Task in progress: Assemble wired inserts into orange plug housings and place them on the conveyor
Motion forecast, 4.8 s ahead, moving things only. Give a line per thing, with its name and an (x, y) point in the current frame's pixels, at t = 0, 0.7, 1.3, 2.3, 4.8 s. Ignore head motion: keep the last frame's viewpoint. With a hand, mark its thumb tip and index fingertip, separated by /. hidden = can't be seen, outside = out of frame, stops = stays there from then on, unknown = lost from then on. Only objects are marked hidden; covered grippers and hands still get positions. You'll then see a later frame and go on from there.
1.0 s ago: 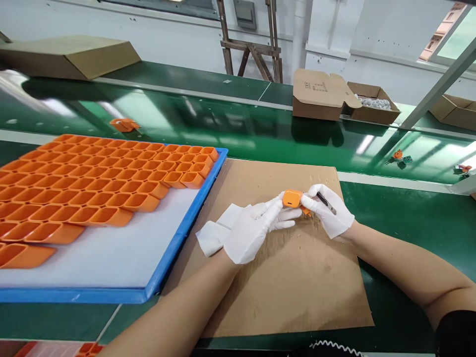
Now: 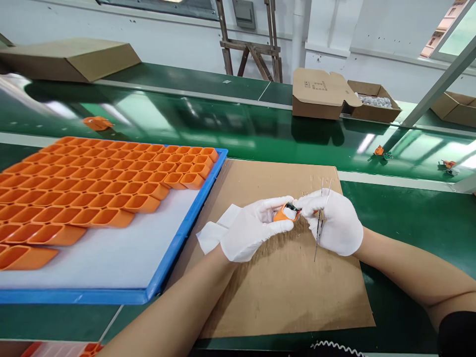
orange plug housing: (284, 214) (284, 212) (292, 217) (293, 221) (281, 219)
wired insert with orange pronged cap: (294, 211) (294, 210) (295, 214) hidden (303, 202)
left hand: (297, 224)/(297, 203) (297, 222)/(294, 200) (302, 228)/(299, 208) (303, 234)/(300, 222) (285, 219)/(296, 212)

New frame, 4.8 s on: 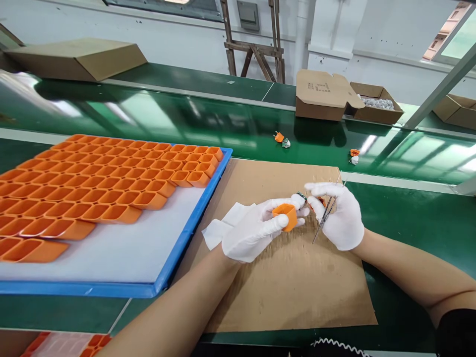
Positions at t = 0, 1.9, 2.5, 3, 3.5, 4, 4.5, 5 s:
orange plug housing: (286, 216) (285, 215) (288, 222) (290, 223) (284, 212) (292, 214) (298, 224) (300, 231)
wired insert with orange pronged cap: (306, 201) (304, 215) (304, 220) (304, 223) (302, 212) (313, 213) (316, 224) (318, 227)
metal tweezers: (325, 215) (334, 225) (328, 232) (326, 245) (326, 218) (329, 222) (341, 229) (341, 242)
left hand: (290, 216)/(300, 210) (300, 226)/(300, 203) (300, 234)/(307, 211) (303, 232)/(308, 210) (302, 220)/(300, 202) (303, 219)/(299, 204) (309, 231)/(316, 215) (308, 239)/(312, 225)
right hand: (306, 203)/(308, 204) (309, 220)/(307, 229) (310, 226)/(310, 236) (321, 222)/(309, 234) (306, 223)/(304, 221) (327, 217)/(318, 210) (315, 226)/(325, 232) (317, 228)/(330, 230)

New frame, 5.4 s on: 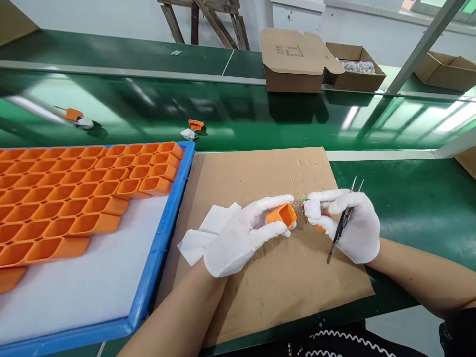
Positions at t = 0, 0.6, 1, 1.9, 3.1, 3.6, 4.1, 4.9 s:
orange plug housing: (282, 216) (280, 213) (284, 216) (288, 221) (289, 214) (285, 216) (292, 214) (294, 213)
wired insert with orange pronged cap: (315, 213) (314, 215) (311, 220) (306, 225) (308, 205) (300, 216) (304, 209) (306, 220)
metal tweezers: (342, 223) (342, 230) (341, 235) (333, 241) (326, 251) (326, 248) (332, 236) (329, 231)
left hand: (289, 222)/(291, 201) (278, 214)/(285, 198) (281, 215)/(291, 204) (295, 225)/(298, 208) (299, 226)/(288, 206) (295, 224)/(288, 202) (305, 227)/(297, 200) (306, 225)/(293, 199)
right hand: (320, 214)/(338, 214) (323, 223)/(327, 220) (323, 228)/(323, 229) (313, 230)/(317, 246) (300, 232)/(302, 249) (307, 226)/(301, 238) (305, 216)/(311, 224) (304, 214)/(312, 213)

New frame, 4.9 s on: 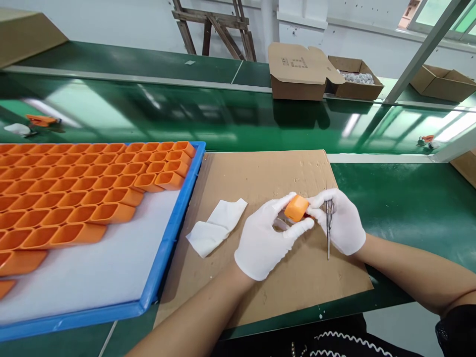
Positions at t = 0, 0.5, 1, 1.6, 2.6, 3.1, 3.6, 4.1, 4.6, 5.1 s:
orange plug housing: (296, 208) (293, 207) (293, 212) (302, 218) (292, 209) (294, 209) (291, 206) (284, 208) stops
wired insert with orange pronged cap: (308, 213) (312, 208) (309, 209) hidden (321, 193) (314, 197) (311, 198) (320, 199) (312, 213) (314, 213)
metal tweezers: (329, 223) (329, 219) (331, 237) (328, 220) (342, 196) (333, 210) (333, 220) (344, 220) (342, 233) (342, 234)
left hand: (307, 219)/(295, 196) (303, 216)/(299, 196) (300, 220)/(298, 197) (316, 229)/(306, 200) (303, 213)/(293, 194) (303, 213)/(308, 200) (299, 210)/(305, 201) (291, 222)/(289, 197) stops
right hand: (306, 207)/(313, 207) (307, 211)/(311, 215) (315, 220)/(308, 228) (304, 226)/(307, 216) (324, 191)/(316, 193) (316, 199)/(316, 191) (309, 206)/(303, 194) (317, 211)/(331, 197) (319, 214)/(327, 223) (325, 215)/(324, 222)

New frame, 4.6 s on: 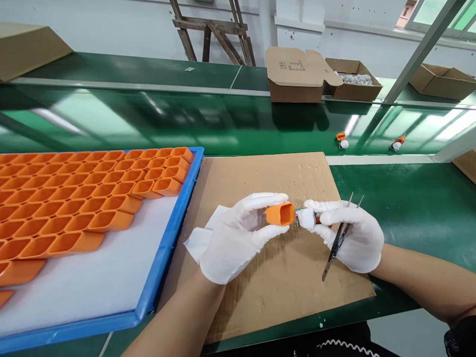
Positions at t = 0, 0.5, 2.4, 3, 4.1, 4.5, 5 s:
orange plug housing: (280, 214) (280, 215) (289, 221) (289, 215) (302, 234) (288, 216) (302, 230)
wired insert with orange pronged cap: (309, 218) (311, 218) (303, 222) (306, 220) (305, 255) (298, 229) (304, 246)
metal tweezers: (340, 239) (340, 240) (327, 245) (341, 229) (333, 227) (358, 221) (353, 225)
left hand: (290, 227)/(285, 201) (288, 227)/(285, 201) (300, 232)/(297, 209) (303, 224)/(296, 201) (313, 239)/(311, 214) (298, 225)/(299, 206) (312, 245)/(311, 222)
right hand: (316, 219)/(324, 229) (323, 221)/(322, 228) (308, 233)/(300, 233) (306, 218)/(327, 215) (296, 234)/(306, 228) (339, 197)/(311, 200) (323, 233)/(327, 224)

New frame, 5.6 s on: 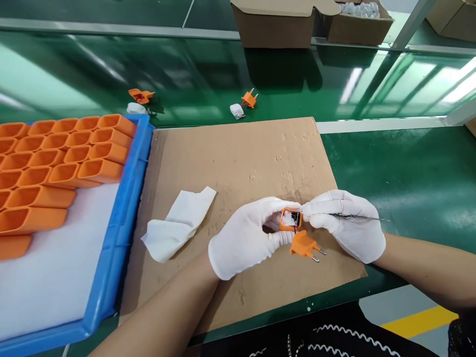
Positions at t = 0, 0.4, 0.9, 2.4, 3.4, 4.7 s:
orange plug housing: (291, 220) (291, 221) (292, 223) (291, 219) (293, 222) (298, 230)
wired insert with orange pronged cap: (298, 235) (298, 237) (297, 240) (287, 238) (291, 241) (296, 246)
left hand: (301, 233)/(300, 211) (299, 234)/(304, 213) (298, 235)/(305, 217) (294, 235)/(303, 202) (297, 235)/(305, 209) (314, 242)/(311, 189)
right hand: (307, 223)/(305, 223) (309, 219)/(311, 220) (304, 224)/(308, 229) (306, 228)/(306, 228) (305, 242)/(311, 254) unknown

